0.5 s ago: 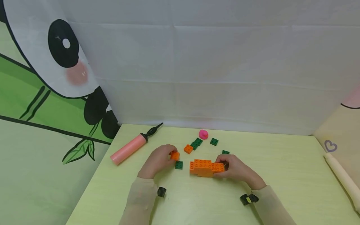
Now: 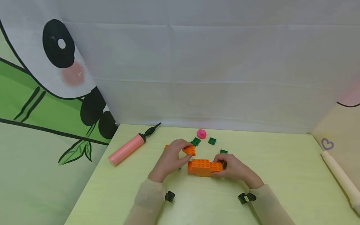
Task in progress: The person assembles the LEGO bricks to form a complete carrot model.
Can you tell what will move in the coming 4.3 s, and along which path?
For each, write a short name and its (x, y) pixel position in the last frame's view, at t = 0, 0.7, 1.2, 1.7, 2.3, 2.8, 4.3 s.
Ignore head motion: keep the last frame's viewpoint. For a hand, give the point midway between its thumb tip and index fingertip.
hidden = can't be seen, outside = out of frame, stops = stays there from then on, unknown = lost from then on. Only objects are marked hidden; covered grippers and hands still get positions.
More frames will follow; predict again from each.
small orange LEGO brick: (191, 150) (215, 162) stops
left hand: (187, 151) (210, 161) (209, 163) (209, 164) (209, 164) (209, 165) (167, 148)

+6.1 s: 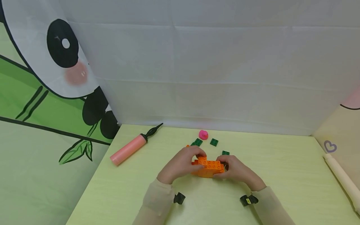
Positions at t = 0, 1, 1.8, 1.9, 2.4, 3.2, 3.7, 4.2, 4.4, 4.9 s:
orange LEGO carrot body: hidden (207, 169) (207, 169) (207, 169) (207, 169) (206, 169) (207, 167) (209, 162) (211, 161) (214, 158)
small orange LEGO brick: hidden (216, 164) (216, 164) (216, 164) (216, 165) (216, 165) (217, 162) (219, 157) (219, 156) hidden
small orange LEGO brick: (202, 161) (203, 161) (203, 161) (203, 161) (203, 161) (203, 161) (204, 159) (206, 154) (206, 151) hidden
small orange LEGO brick: (187, 146) (187, 146) (187, 146) (187, 146) (187, 146) (188, 149) (191, 144) (209, 135) (220, 140) (223, 140)
left hand: (200, 162) (200, 163) (200, 163) (200, 162) (184, 146) (184, 149) (186, 145) (200, 140) (209, 147) (212, 151)

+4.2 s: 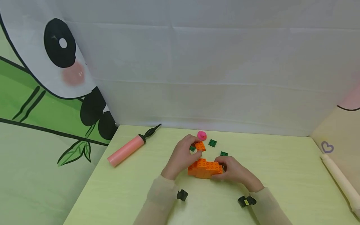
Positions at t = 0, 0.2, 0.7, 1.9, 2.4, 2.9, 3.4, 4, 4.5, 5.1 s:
small orange LEGO brick: (200, 146) (210, 154) (213, 155) (213, 156) (210, 160) (208, 165) (208, 165) (208, 165) (208, 165) hidden
small green LEGO brick: (175, 168) (175, 168) (175, 168) (175, 168) (175, 168) (175, 168) (175, 168) (176, 168) (182, 156) (208, 157)
left hand: (196, 147) (205, 155) (208, 159) (207, 161) (206, 164) (201, 165) (179, 160) (171, 168) (179, 157) (204, 158)

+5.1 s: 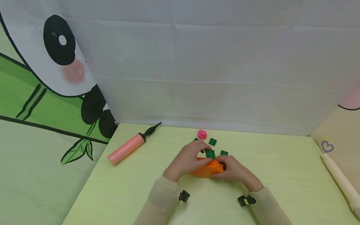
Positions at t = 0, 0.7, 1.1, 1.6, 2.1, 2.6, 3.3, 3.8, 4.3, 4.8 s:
orange LEGO carrot body: (206, 169) (207, 171) (207, 171) (207, 169) (209, 166) stops
small green LEGO brick: (210, 154) (216, 162) (216, 163) (217, 160) (219, 156) stops
small green LEGO brick: (193, 144) (193, 144) (193, 144) (193, 144) (193, 144) (193, 144) (194, 140) (193, 141) (196, 141) (199, 151)
left hand: (206, 155) (211, 162) (212, 163) (212, 161) (213, 159) (195, 138) (190, 141) (188, 141) (193, 141) (195, 151)

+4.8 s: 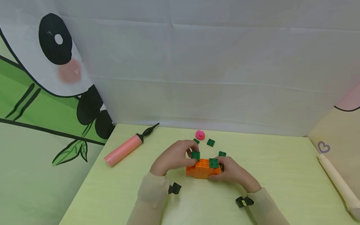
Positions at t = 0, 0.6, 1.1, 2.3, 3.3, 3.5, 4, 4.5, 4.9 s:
orange LEGO carrot body: (203, 170) (203, 171) (203, 170) (206, 165) (207, 162) stops
small green LEGO brick: (214, 163) (214, 163) (214, 163) (216, 157) stops
small green LEGO brick: (196, 141) (196, 141) (196, 141) (196, 141) (196, 141) (196, 141) (197, 136) (200, 133) (203, 141)
left hand: (191, 156) (191, 161) (191, 162) (197, 152) (192, 136) (193, 138) (192, 138) (196, 134) (200, 142)
right hand: (204, 172) (204, 171) (205, 171) (207, 166) stops

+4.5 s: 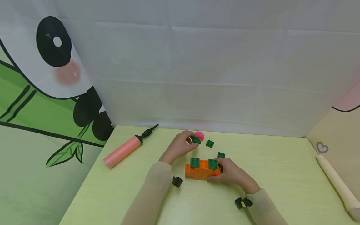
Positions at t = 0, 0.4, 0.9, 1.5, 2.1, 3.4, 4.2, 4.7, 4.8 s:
small green LEGO brick: (196, 141) (199, 150) (204, 161) (203, 161) (204, 163) (200, 168) stops
left hand: (193, 141) (195, 151) (199, 162) (200, 163) (200, 163) (197, 169) (189, 170) stops
right hand: (203, 172) (203, 173) (203, 174) (203, 174) (202, 174) (200, 179) (201, 176) (216, 162) (218, 160)

